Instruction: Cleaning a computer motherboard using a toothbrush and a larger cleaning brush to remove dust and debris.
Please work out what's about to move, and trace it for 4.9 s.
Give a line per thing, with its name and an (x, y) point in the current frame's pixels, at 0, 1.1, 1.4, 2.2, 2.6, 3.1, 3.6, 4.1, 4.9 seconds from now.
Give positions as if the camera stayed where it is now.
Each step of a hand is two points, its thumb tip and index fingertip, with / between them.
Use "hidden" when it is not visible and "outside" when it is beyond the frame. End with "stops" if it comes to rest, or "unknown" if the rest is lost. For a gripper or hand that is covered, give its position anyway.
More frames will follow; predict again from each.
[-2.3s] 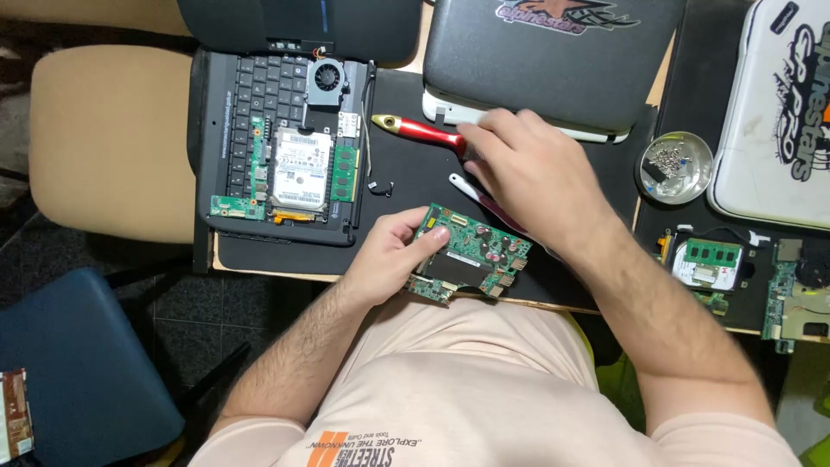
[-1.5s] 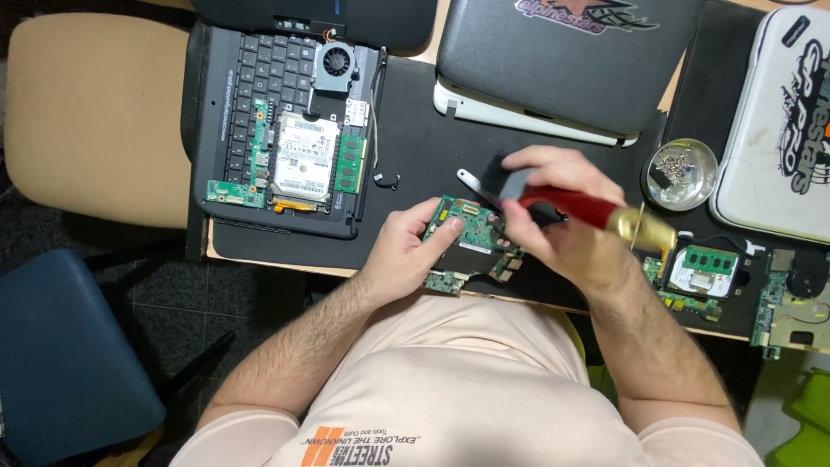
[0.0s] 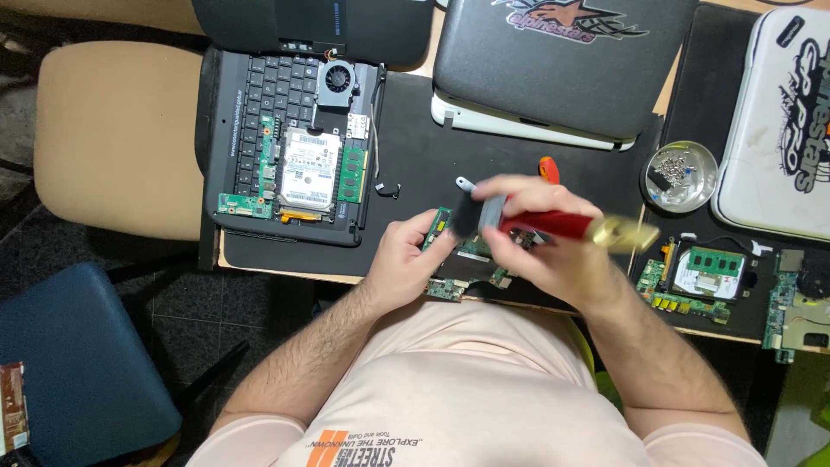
green motherboard: (467, 257) (466, 255) (467, 255) (467, 257) (467, 255) (473, 258) (470, 258) (482, 267) (475, 213)
red-handled paintbrush: (538, 223) (550, 226) (552, 223) (553, 224) (549, 226) (638, 140) (598, 152) stops
left hand: (449, 230)/(460, 233) (447, 228)/(459, 232) (453, 223)/(465, 228) (454, 225)/(467, 227) (452, 226)/(464, 229) (451, 229)/(465, 225) (446, 230)/(453, 206) (479, 251)/(477, 227) (506, 267)/(421, 152)
right hand: (478, 221)/(502, 216) (492, 213)/(513, 218) (501, 202)/(523, 211) (497, 209)/(523, 215) (485, 232)/(513, 223) (585, 165)/(647, 101) (584, 185)/(610, 147) (507, 242)/(491, 231) (494, 257)/(516, 240)

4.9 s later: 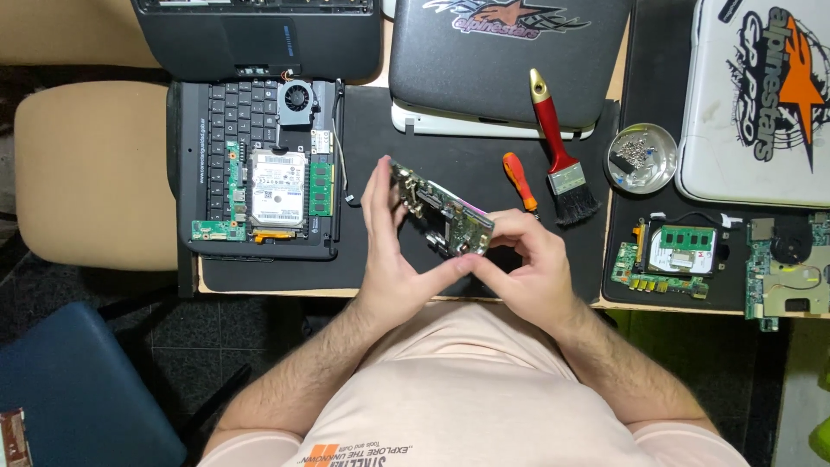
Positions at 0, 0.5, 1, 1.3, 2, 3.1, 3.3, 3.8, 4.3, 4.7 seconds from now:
green motherboard: (441, 214) (432, 226) (430, 232) (435, 241) (436, 235) hidden hidden hidden hidden hidden
pink and white toothbrush: (479, 211) (479, 211) (487, 206) (563, 220) (570, 263) (551, 251) (547, 250) (545, 251) (557, 253) (554, 249)
left hand: (475, 264)/(381, 160) (473, 263)/(447, 196) (484, 272)/(448, 210) (475, 265)/(449, 223) (464, 229)/(442, 223) (458, 243)/(453, 238) (466, 247)/(458, 240) (458, 244)/(453, 241) stops
right hand: (465, 256)/(485, 236) (475, 255)/(473, 232) (495, 212)/(483, 195) (565, 234)/(559, 217) (605, 265)/(602, 257) (576, 248)/(608, 244) (571, 247)/(603, 245) (567, 247)/(599, 247) (581, 249)/(612, 247) (580, 247)/(614, 247)

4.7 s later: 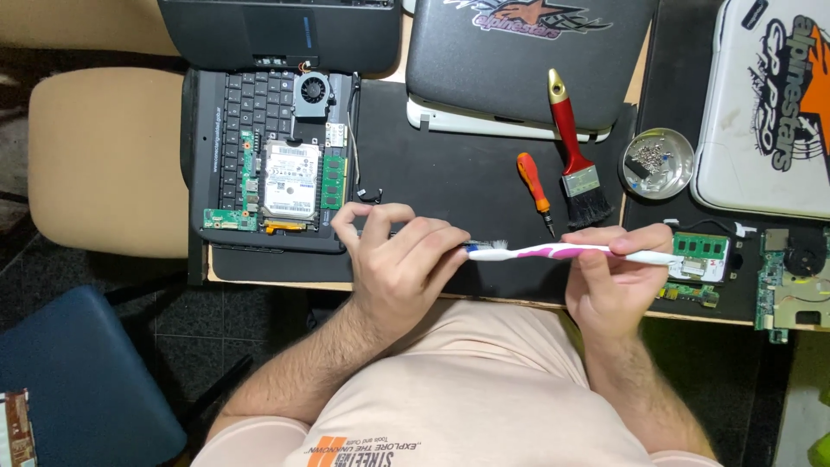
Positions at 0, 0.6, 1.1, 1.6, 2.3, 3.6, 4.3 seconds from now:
pink and white toothbrush: (567, 252) (561, 253) (563, 250) (546, 254) (546, 256) (569, 247) (584, 246)
right hand: (591, 250)/(625, 252) (580, 249)/(611, 252) (583, 244)/(612, 249) (562, 247)/(591, 250) (559, 249)/(592, 254) (592, 242)/(621, 248) (601, 237)/(635, 244)

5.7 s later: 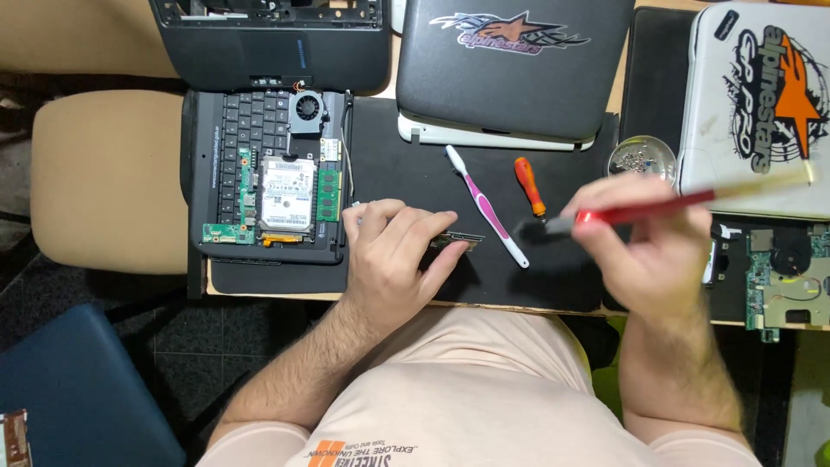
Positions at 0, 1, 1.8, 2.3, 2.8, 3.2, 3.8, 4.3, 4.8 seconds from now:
green motherboard: (444, 241) (439, 240) (435, 243) (437, 242) (437, 242) (439, 245) (410, 228) (452, 241) (444, 244)
red-handled paintbrush: (639, 210) (548, 298) (525, 277) (552, 304) (545, 266) (601, 205) (563, 185) stops
left hand: (465, 235)/(450, 221) (461, 230)/(451, 224) (454, 228)/(447, 225) (462, 233)/(450, 227) (461, 232)/(448, 227) (461, 237)/(444, 234) (395, 211)/(398, 203) (428, 214)/(420, 180) (429, 220)/(426, 217)
right hand: (576, 214)/(593, 209) (504, 281)/(496, 261) (491, 258)/(495, 246) (505, 281)/(504, 268) (514, 241)/(519, 238) (574, 193)/(583, 200) (558, 204)/(580, 170) (492, 240)/(483, 221) (514, 230)/(498, 214)

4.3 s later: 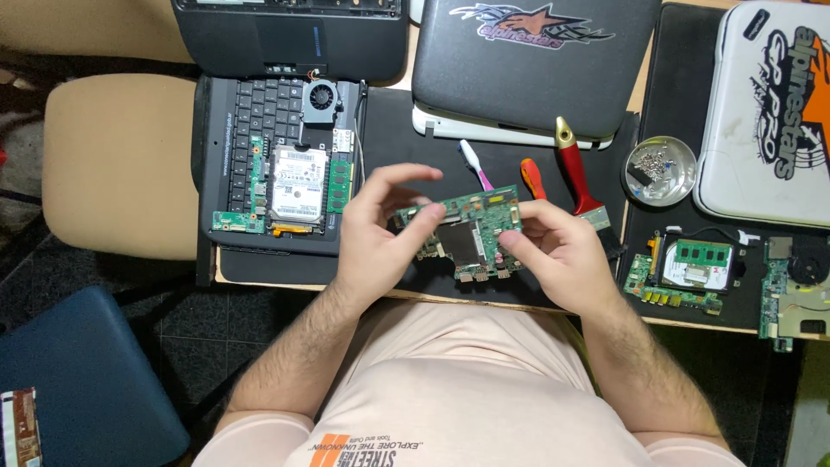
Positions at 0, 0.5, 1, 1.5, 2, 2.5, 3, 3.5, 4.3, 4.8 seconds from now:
green motherboard: (463, 235) (454, 237) (443, 241) (441, 240) (452, 252) (444, 244) stops
pink and white toothbrush: (486, 184) (486, 184) (497, 193) (525, 212) (485, 234) (498, 230) (494, 231) (489, 233) (493, 230) (488, 237)
left hand: (440, 206)/(432, 171) (439, 212)/(436, 209) (437, 217)/(430, 211) (434, 218)/(430, 214) (453, 235)/(448, 230) (440, 224)/(436, 225) (437, 229)/(433, 230) stops
right hand: (503, 235)/(494, 215) (526, 225)/(510, 208) (502, 211)/(492, 181) (548, 221)/(538, 203) (504, 233)/(494, 236) (517, 230)/(505, 238) (507, 238)/(497, 245) (494, 240)/(488, 246) (492, 235)/(488, 241) (494, 241)/(491, 247)

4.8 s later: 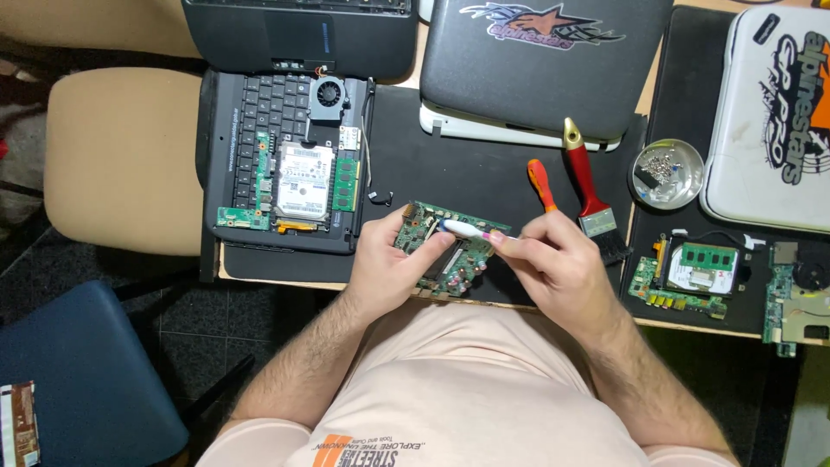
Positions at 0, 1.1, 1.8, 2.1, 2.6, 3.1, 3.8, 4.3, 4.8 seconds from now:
green motherboard: (447, 250) (445, 247) (452, 258) (446, 254) (444, 249) (451, 255) (468, 259) stops
red-handled paintbrush: (586, 189) (585, 191) (532, 242) (529, 243) (568, 241) (571, 210) (517, 213) stops
left hand: (447, 234)/(443, 235) (440, 225)/(435, 216) (454, 235)/(450, 227) (446, 229)/(445, 223) (441, 225)/(441, 225) (446, 232)/(441, 234) (465, 244)/(469, 234) (470, 245)/(471, 233) (467, 244)/(469, 240)
right hand: (499, 243)/(497, 249) (579, 202)/(589, 172) (509, 238)/(515, 242) (508, 242)/(512, 243) (541, 240)/(549, 244) (541, 215)/(540, 219) (494, 223)/(491, 231) (496, 229)/(491, 230) (496, 230)/(489, 229)

